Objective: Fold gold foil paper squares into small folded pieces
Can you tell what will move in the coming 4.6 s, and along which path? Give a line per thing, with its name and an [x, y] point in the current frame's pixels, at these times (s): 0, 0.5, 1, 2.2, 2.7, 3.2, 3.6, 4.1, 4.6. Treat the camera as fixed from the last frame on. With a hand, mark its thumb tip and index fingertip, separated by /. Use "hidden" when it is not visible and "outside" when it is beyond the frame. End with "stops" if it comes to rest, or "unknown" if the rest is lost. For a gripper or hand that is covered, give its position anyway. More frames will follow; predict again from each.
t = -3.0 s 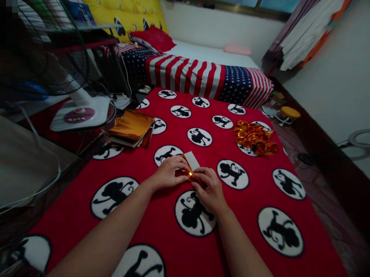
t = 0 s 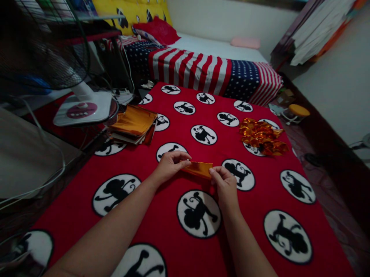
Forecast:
gold foil paper square with grey back: [198, 169] [198, 171] [202, 159] [193, 161] stops
left hand: [191, 163]/[191, 160] [190, 164]/[190, 157] [185, 160]/[191, 158] [183, 156]/[185, 156] [184, 156]/[188, 157] [180, 157]/[189, 155] [192, 170]/[194, 169] [193, 168]/[195, 169] [191, 175]/[193, 174]
right hand: [211, 169]/[211, 174] [213, 169]/[215, 169] [217, 172]/[215, 170] [209, 179]/[202, 171] [202, 177]/[196, 172] [202, 176]/[197, 171] [202, 177]/[196, 171] [200, 177]/[197, 171] [200, 178]/[196, 175]

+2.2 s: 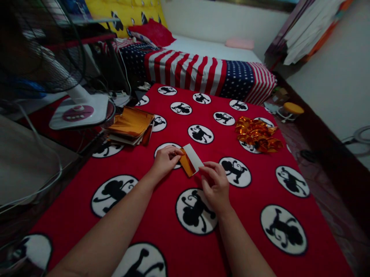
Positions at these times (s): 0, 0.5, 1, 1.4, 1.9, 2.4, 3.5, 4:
left hand: [180, 156]/[183, 155] [182, 156]/[185, 156] [178, 156]/[186, 154] [190, 169]/[192, 168] [190, 167]/[193, 168] [189, 174]/[191, 173] [189, 178]/[192, 169] [191, 168]/[190, 169]
right hand: [206, 177]/[199, 169] [200, 175]/[194, 171] [200, 175]/[194, 170] [200, 175]/[194, 170] [198, 176]/[195, 170] [198, 176]/[194, 174] [201, 176]/[196, 168] [197, 172]/[196, 171]

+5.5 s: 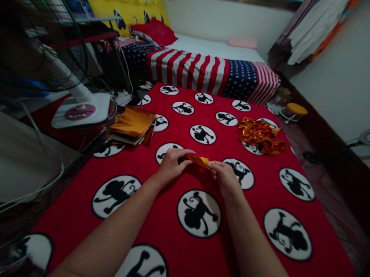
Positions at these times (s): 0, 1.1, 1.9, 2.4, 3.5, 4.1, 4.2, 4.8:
gold foil paper square with grey back: [198, 162] [194, 166] [198, 159] [193, 156] [193, 156] [196, 175] [196, 178] [196, 180]
left hand: [191, 161]/[195, 154] [190, 159]/[189, 153] [185, 157]/[188, 160] [184, 158]/[187, 162] [187, 156]/[184, 153] [194, 166]/[194, 167] [194, 167]/[195, 168] [197, 169]/[195, 158]
right hand: [206, 163]/[207, 168] [209, 162]/[209, 164] [206, 166]/[213, 156] [208, 168]/[208, 168] [207, 171]/[204, 169] [197, 171]/[205, 159] [199, 169]/[202, 163] [200, 168]/[201, 172]

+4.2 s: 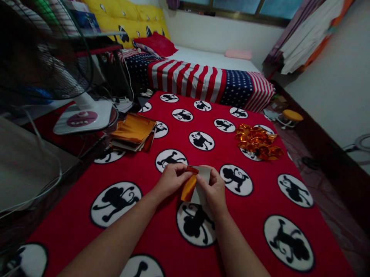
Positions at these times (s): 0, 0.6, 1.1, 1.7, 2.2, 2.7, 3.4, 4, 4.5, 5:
gold foil paper square with grey back: [195, 185] [195, 187] [203, 181] [203, 180] [202, 178] [203, 173] [194, 175] [201, 176] stops
left hand: [193, 174]/[194, 174] [196, 175]/[194, 164] [199, 181]/[194, 176] [199, 181]/[198, 178] [199, 190]/[198, 174] [193, 178]/[194, 174] [196, 182]/[196, 174] [191, 172]/[190, 172] [192, 171]/[194, 166] [193, 174]/[195, 172]
right hand: [198, 176]/[201, 170] [198, 174]/[200, 178] [208, 169]/[210, 174] [212, 168]/[212, 174] [214, 169]/[210, 173] [204, 176]/[205, 172] [197, 183]/[193, 178] [208, 177]/[208, 175] [209, 177]/[209, 175] [210, 180]/[210, 179]

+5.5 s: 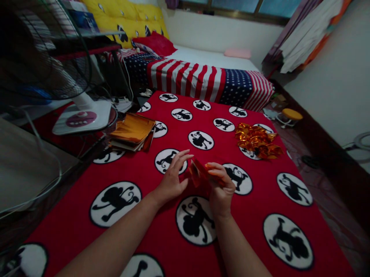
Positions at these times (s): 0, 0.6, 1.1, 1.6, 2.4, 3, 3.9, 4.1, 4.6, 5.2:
gold foil paper square with grey back: [199, 173] [198, 174] [197, 172] [196, 173] [195, 177] [190, 174] [195, 174] [195, 174] [194, 172] [193, 172]
left hand: [190, 176]/[195, 158] [184, 162]/[185, 173] [189, 166]/[189, 165] [188, 166]/[186, 159] [191, 174]/[187, 157] [183, 162]/[176, 153] [182, 169]/[186, 166] [182, 169]/[187, 167] [184, 166]/[183, 159] [182, 166]/[181, 166]
right hand: [208, 176]/[209, 174] [207, 172]/[212, 165] [206, 171]/[210, 170] [204, 172]/[207, 170] [214, 170]/[208, 171] [203, 173]/[205, 181] [210, 175]/[210, 175] [210, 175]/[210, 175] [205, 168]/[210, 165] [209, 175]/[202, 170]

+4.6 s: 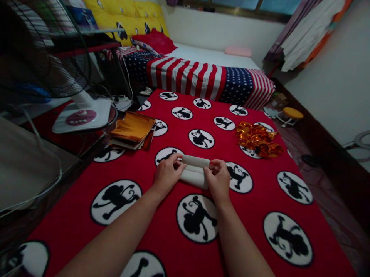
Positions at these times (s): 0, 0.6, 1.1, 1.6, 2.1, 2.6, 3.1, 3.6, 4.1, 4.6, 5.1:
left hand: [184, 165]/[184, 157] [182, 164]/[181, 164] [184, 167]/[187, 168] [183, 163]/[187, 163] [187, 174]/[188, 170] [184, 170]/[187, 170] [184, 167]/[184, 170] [182, 167]/[184, 168] [180, 165]/[183, 168] stops
right hand: [205, 166]/[211, 164] [209, 173]/[203, 169] [206, 177]/[200, 175] [207, 179]/[201, 177] [204, 178]/[200, 179] [203, 174]/[201, 176] [203, 170]/[202, 174] [202, 171]/[204, 175] [203, 169]/[204, 174] stops

